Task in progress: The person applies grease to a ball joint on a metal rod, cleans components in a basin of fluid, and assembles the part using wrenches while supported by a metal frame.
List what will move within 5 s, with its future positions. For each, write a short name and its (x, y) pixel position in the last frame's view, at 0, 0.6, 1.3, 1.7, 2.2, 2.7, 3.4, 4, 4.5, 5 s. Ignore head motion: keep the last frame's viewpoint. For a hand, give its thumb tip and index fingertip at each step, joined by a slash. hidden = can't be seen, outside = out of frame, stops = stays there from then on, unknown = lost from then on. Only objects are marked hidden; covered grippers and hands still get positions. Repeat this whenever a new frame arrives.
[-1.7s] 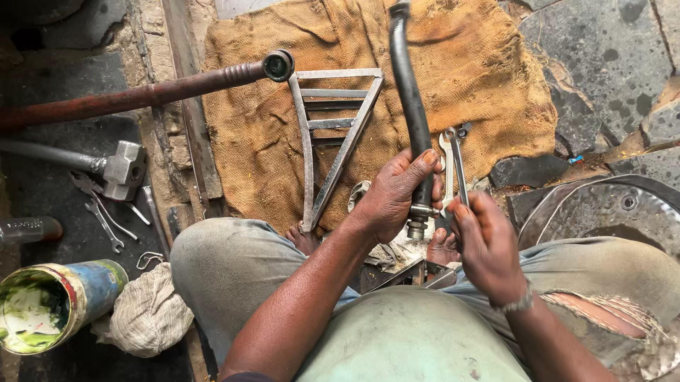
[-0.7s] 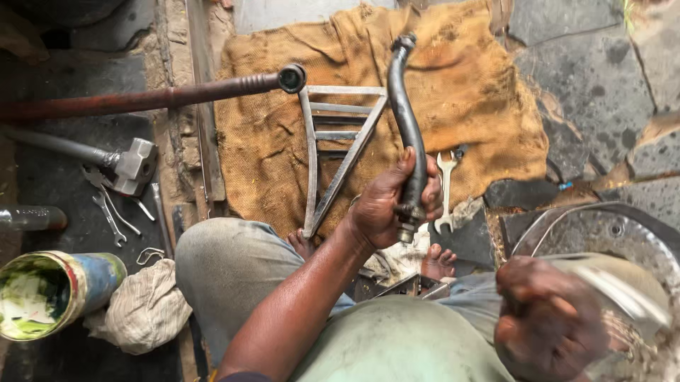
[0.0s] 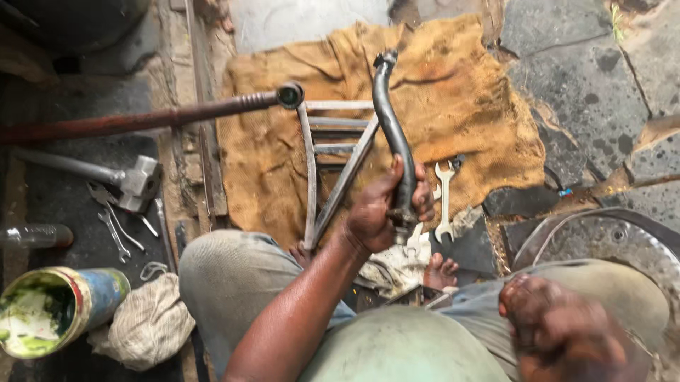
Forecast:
black rubber hose with metal fittings: (395, 140) (397, 131) (393, 128) (392, 128) (388, 140) (392, 140) (388, 124) (374, 137) (356, 153) (380, 204)
slim ring spanner: (589, 244) (583, 211) (461, 213) (421, 242) (476, 260) (447, 221) (440, 212) (436, 221) (471, 209) (486, 176)
left hand: (394, 157)/(421, 176) (394, 152)/(420, 169) (387, 149)/(414, 167) (388, 150)/(417, 169) (384, 156)/(409, 173) (400, 161)/(422, 172) (427, 171)/(422, 173) (421, 171)/(425, 184) (428, 193)/(432, 187) (430, 216)/(424, 184)
right hand: (515, 272)/(492, 282) (458, 292)/(448, 291) (488, 261)/(480, 298) (437, 259)/(436, 280) (452, 285)/(450, 292) (439, 230)/(428, 231) (430, 233)/(420, 232) (426, 247)/(413, 237) (447, 234)/(442, 212) (467, 196)/(458, 185)

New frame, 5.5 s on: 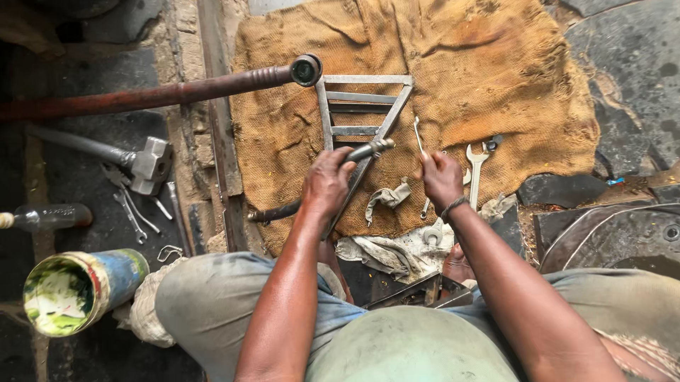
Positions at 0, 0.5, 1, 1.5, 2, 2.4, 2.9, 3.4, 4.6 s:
black rubber hose with metal fittings: (322, 183) (322, 172) (312, 177) (304, 176) (305, 179) (306, 179) (309, 179) (307, 180) (344, 178)
slim ring spanner: (423, 151) (424, 175) stops
large double open-end wrench: (475, 186) (469, 190) (459, 199) (405, 151) (369, 142) (379, 138) (388, 145) (382, 155) (408, 185)
left hand: (352, 165)/(353, 154) (345, 151)/(340, 138) (329, 149)/(325, 137) (324, 142)/(317, 125) (326, 137)/(317, 121) (324, 137)/(316, 121) (327, 144)/(323, 132) (324, 141)/(323, 129) (345, 135)/(370, 134)
right hand: (423, 154)/(417, 160) (446, 202)/(454, 200) (449, 216)/(466, 207) (411, 164)/(410, 161) (379, 141)/(384, 153) (387, 145)/(389, 155) (389, 145)/(389, 151) (387, 162)/(387, 162) (411, 200)/(405, 168)

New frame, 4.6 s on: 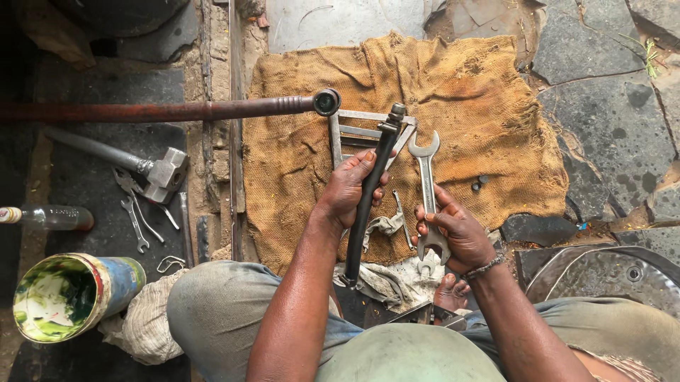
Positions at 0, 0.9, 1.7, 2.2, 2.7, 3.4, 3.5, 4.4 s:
black rubber hose with metal fittings: (368, 191) (335, 186) (333, 193) (332, 193) (325, 212) (332, 203) (331, 203) (318, 199)
large double open-end wrench: (428, 198) (408, 202) (402, 175) (408, 164) (417, 163) (387, 194) (385, 196) (390, 190)
left hand: (373, 153)/(393, 154) (348, 165)/(344, 160) (347, 169)/(347, 167) (350, 171)/(345, 167) (354, 174)/(348, 172) (355, 173)/(340, 174) (354, 175)/(339, 174) (341, 178)/(334, 184)
right hand: (426, 214)/(420, 187) (412, 228)/(414, 196) (410, 204)/(406, 172) (408, 189)/(407, 160) (408, 184)/(403, 178) (402, 208)/(403, 214) (399, 212)/(401, 217) (404, 205)/(406, 207)

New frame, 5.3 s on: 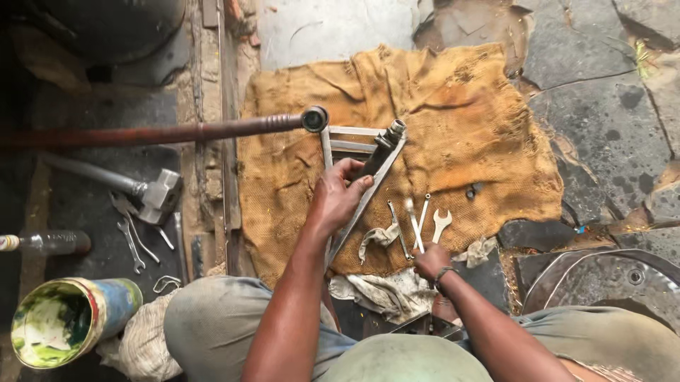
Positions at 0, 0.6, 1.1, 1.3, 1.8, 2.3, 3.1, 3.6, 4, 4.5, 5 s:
black rubber hose with metal fittings: (356, 189) (392, 206) (396, 217) (398, 221) (404, 224) (406, 237) (400, 255) (371, 221) (380, 208) (359, 227) (353, 252)
large double open-end wrench: (416, 231) (409, 251) stops
large double open-end wrench: (437, 233) (437, 233) (437, 233) (437, 233) (437, 233) (437, 233) (437, 233) (437, 233) (443, 239) (447, 232) (435, 277)
left hand: (370, 180)/(366, 170) (408, 201)/(404, 190) (406, 208)/(398, 195) (411, 208)/(399, 197) (416, 209)/(401, 198) (438, 246)/(438, 217) (453, 235)/(437, 240) (402, 210)/(389, 196) (417, 199)/(399, 197) (399, 194)/(383, 201) (409, 223)/(395, 227)
right hand: (412, 251)/(415, 253) (370, 265)/(364, 243) (384, 278)/(377, 263) (390, 285)/(385, 267) (401, 291)/(397, 269) (494, 264)/(503, 230) (468, 229)/(484, 245) (450, 240)/(451, 245) (438, 251)/(446, 249) (450, 232)/(447, 247) (432, 264)/(428, 268)

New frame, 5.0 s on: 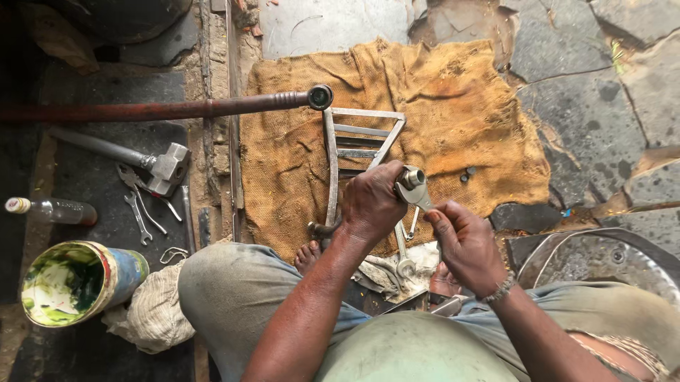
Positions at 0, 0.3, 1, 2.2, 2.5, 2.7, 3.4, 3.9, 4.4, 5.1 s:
black rubber hose with metal fittings: (361, 207) (363, 208) (413, 262) (419, 278) (444, 284) (440, 283) (427, 282) (413, 237) (424, 273) (401, 272)
large double open-end wrench: (438, 218) (492, 210) (514, 216) (500, 232) (490, 215) (423, 252) (463, 204) (449, 273) (404, 197) (480, 270)
left hand: (412, 178)/(399, 182) (417, 175)/(394, 183) (470, 255)/(453, 247) (467, 286)/(465, 272) (466, 297)/(461, 285) (439, 287)/(436, 280) (472, 257)/(457, 262) (436, 241)/(435, 238) (462, 264)/(453, 260) (432, 238)/(433, 236)
right hand: (432, 216)/(428, 223) (486, 197)/(473, 209) (532, 183)/(523, 193) (498, 198)/(505, 220) (438, 198)/(447, 204) (391, 257)/(390, 235) (456, 161)/(450, 175) (389, 267)/(403, 252) (359, 195)/(384, 188) (457, 258)/(444, 257)

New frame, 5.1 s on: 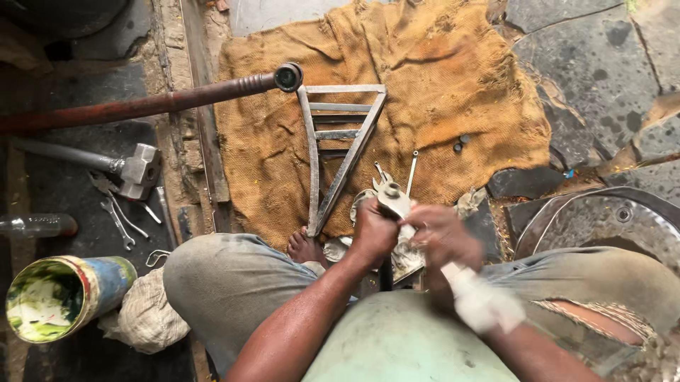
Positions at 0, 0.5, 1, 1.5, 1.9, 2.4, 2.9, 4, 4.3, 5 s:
black rubber hose with metal fittings: (385, 249) (407, 255) (390, 245) (373, 253) (383, 247) (406, 259) (387, 244) (396, 265) (401, 256) (373, 252)
large double open-end wrench: (433, 249) (381, 178) (444, 179) (421, 227) (469, 186) (404, 186) (463, 207) (347, 200) (497, 192) (516, 188)
left hand: (414, 211)/(415, 210) (444, 244)/(438, 244) (431, 215)/(414, 218) (407, 218)/(400, 215) (413, 212)/(406, 218) (449, 245)/(443, 237) (413, 210)/(411, 207) (432, 247)/(430, 240) (425, 234)/(427, 228) (409, 214)/(401, 211)
right hand: (427, 234)/(417, 233) (340, 170)/(362, 169) (463, 149)/(447, 163) (394, 216)/(389, 204) (456, 158)/(439, 172) (384, 159)/(385, 170) (467, 198)/(462, 193) (324, 203)/(335, 195) (447, 176)/(433, 180) (535, 148)/(510, 167)

